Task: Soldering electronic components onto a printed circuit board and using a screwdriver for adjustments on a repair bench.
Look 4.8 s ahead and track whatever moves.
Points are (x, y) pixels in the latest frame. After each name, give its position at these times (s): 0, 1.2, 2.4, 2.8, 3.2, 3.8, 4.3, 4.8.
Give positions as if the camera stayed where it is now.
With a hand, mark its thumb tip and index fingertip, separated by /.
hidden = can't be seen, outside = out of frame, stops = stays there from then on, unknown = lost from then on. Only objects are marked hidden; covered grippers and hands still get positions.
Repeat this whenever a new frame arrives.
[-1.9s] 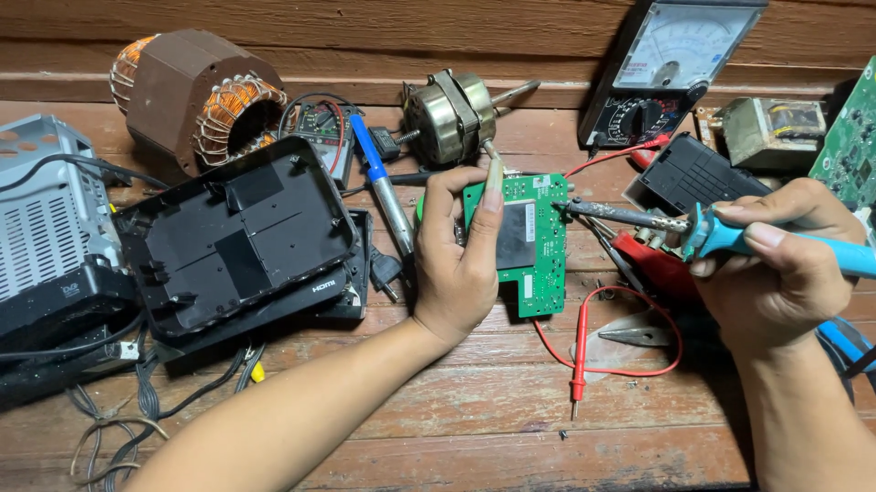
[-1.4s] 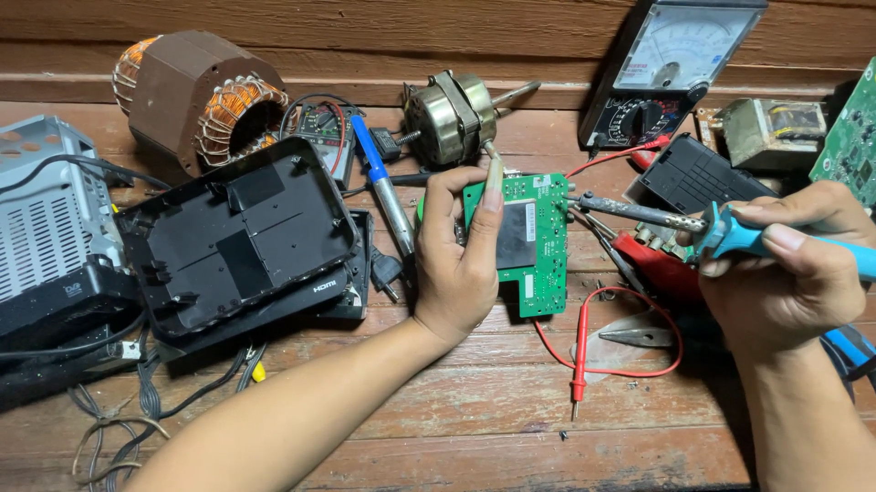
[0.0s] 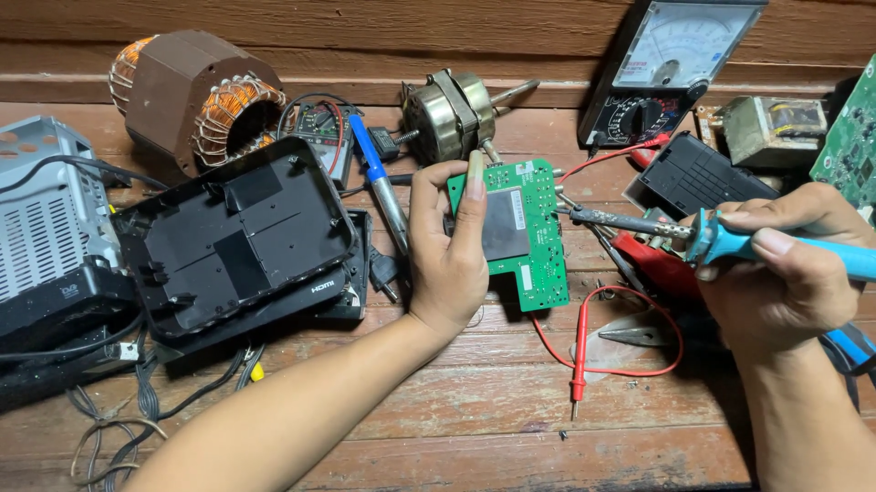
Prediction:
green L-shaped circuit board: (516, 225) (516, 227) (517, 228) (517, 228) (518, 228) (528, 233) (512, 244) (526, 241)
blue-handled soldering iron: (716, 241) (710, 236) (701, 240) (697, 238) (698, 237) (768, 218) (741, 172) (745, 208)
left hand: (475, 180)/(475, 171) (476, 183)/(478, 173) (477, 184)/(479, 174) (479, 184)/(478, 174) (478, 184)/(479, 175) (492, 185)/(492, 175) (479, 199)/(475, 189) (495, 196)/(487, 185)
right hand: (766, 248)/(737, 231) (760, 247)/(734, 228) (747, 246)/(720, 223) (742, 242)/(720, 226) (742, 243)/(721, 225) (822, 234)/(792, 212) (799, 177)/(729, 187) (808, 212)/(770, 183)

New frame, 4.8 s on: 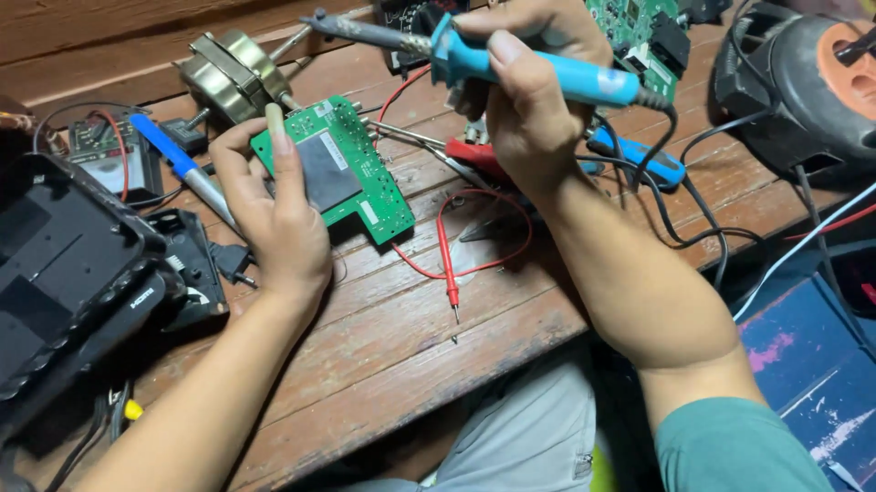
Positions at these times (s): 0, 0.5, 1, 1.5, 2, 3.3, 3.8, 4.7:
green L-shaped circuit board: (335, 167) (309, 145) (347, 153) (356, 173) (318, 162) (305, 147) (307, 147) (245, 74)
blue-handled soldering iron: (458, 56) (491, 15) (415, 29) (422, 12) (423, 25) (411, 42) (414, 39) (367, 44)
left hand: (274, 131)/(271, 124) (280, 131)/(240, 117) (342, 185)/(328, 184) (375, 232)/(361, 223) (376, 235)/(378, 227) (358, 219)/(362, 225) (366, 214)/(367, 229) (179, 97)/(161, 92)
right hand: (499, 39)/(469, 25) (538, 4)/outside (412, 101)/(400, 77) (418, 120)/(408, 55) (413, 127)/(412, 73) (394, 150)/(399, 88) (398, 136)/(400, 86) (346, 183)/(355, 94)

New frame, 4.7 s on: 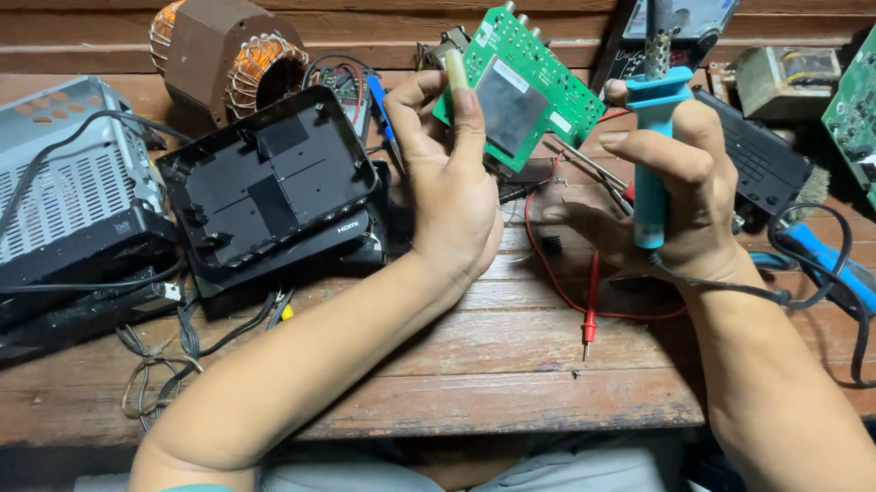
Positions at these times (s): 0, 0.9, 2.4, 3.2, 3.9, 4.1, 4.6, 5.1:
green L-shaped circuit board: (520, 93) (540, 111) (624, 77) (681, 54) (711, 57) (729, 63) (773, 29) (714, 35)
blue-handled soldering iron: (657, 100) (666, 81) (791, 74) (859, 66) outside outside outside outside
red-handled screwdriver: (630, 194) (630, 194) (630, 194) (630, 194) (630, 194) (630, 194) (630, 194) (605, 126)
left hand: (461, 97)/(444, 88) (471, 120)/(461, 113) (668, 410)/(707, 407) (575, 86)/(557, 101) (560, 217)/(568, 215) (571, 201)/(577, 189) (609, 204)/(648, 186) (648, 221)/(674, 211)
right hand: (561, 211)/(622, 140) (579, 160)/(634, 115) (671, 127)/(739, 110) (727, 96)/(804, 85) (764, 84)/(854, 83) (779, 89)/outside (804, 90)/outside (757, 98)/(860, 98)

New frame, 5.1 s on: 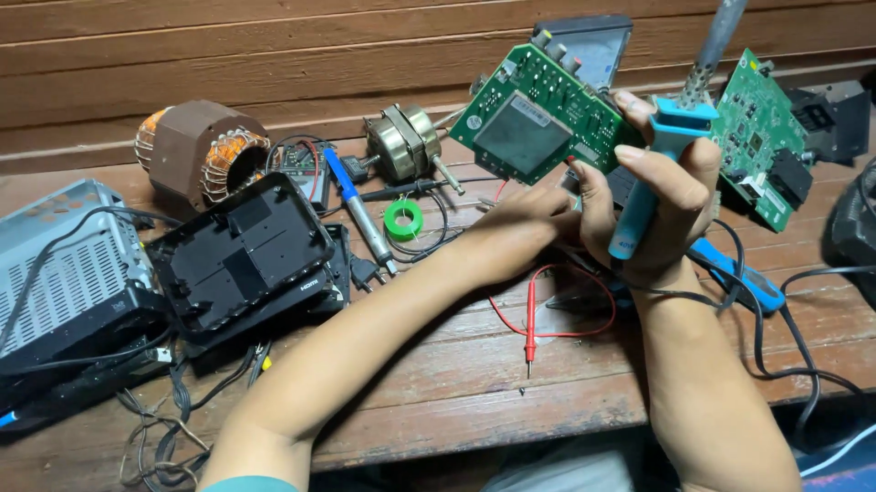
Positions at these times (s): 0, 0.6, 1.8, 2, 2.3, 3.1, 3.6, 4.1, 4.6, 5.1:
green L-shaped circuit board: (541, 119) (539, 158) (500, 245) (498, 247) (486, 254) (479, 270) (500, 282) (494, 287) (502, 287) (505, 290)
blue-handled soldering iron: (677, 130) (723, 193) (600, 262) (593, 266) (567, 263) (566, 245) (596, 249) (580, 233) (587, 226) (579, 217)
red-handled screwdriver: (529, 178) (461, 93) (343, 295) (362, 296) (378, 240) (391, 146) (421, 145) (449, 146) (424, 160) (428, 170)
left hand: (562, 244)/(580, 234) (462, 131)/(457, 99) (373, 289)/(330, 251) (394, 281)/(361, 262) (419, 242)/(389, 245) (403, 186)/(407, 177) (428, 185)/(430, 158) (441, 195)/(447, 160) (440, 207)/(421, 206) (448, 217)/(424, 211)
right hand: (586, 157)/(632, 161) (588, 200)/(667, 226) (567, 285)/(565, 237) (560, 287)/(560, 240) (532, 284)/(534, 283) (541, 288)/(539, 274) (563, 284)/(567, 282) (555, 275)/(563, 263) (555, 275)/(571, 257) (550, 268)/(561, 246)

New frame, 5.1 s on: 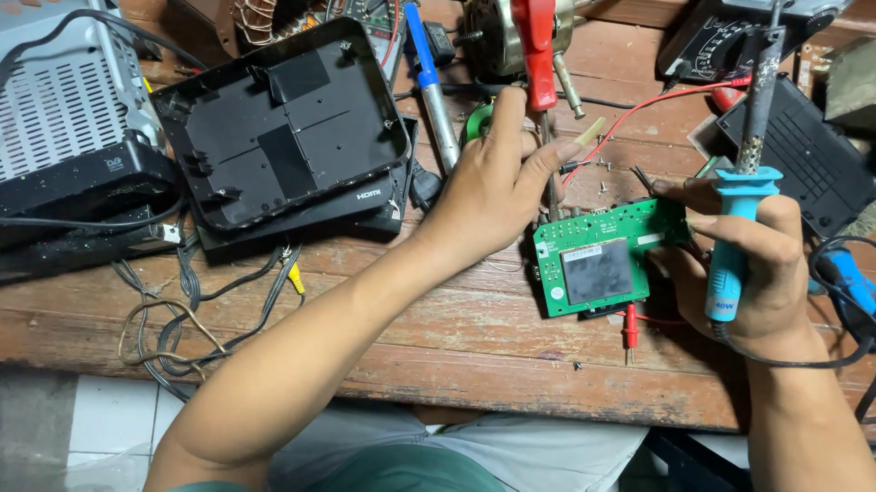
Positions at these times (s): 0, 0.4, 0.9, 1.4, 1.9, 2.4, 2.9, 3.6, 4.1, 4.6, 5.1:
green L-shaped circuit board: (600, 254) (606, 260) (636, 244) (743, 233) (785, 240) (804, 242) (814, 246) (739, 257) (706, 290) (690, 295) (693, 299)
blue-handled soldering iron: (745, 191) (792, 215) (716, 281) outside outside outside outside outside outside outside outside
red-handled screwdriver: (539, 71) (529, 74) (504, 80) (502, 101) (541, 231) (564, 234) (577, 271) (527, 215) (533, 211) stops
left hand: (569, 147)/(537, 130) (571, 143)/(536, 131) (575, 135)/(530, 131) (594, 146)/(548, 136) (641, 217)/(608, 202) (652, 235)/(628, 191) (644, 260)/(654, 196) (633, 206)/(629, 217) (644, 229)/(625, 243) (631, 231)/(561, 247) (634, 233)/(556, 244)
right hand: (665, 242)/(706, 224) (665, 292)/(744, 247) (654, 308)/(658, 308) (798, 273)/(842, 282) (839, 259)/outside (855, 244)/outside outside outside (805, 362)/(874, 276) (756, 382)/(838, 281) (768, 378)/(844, 278)

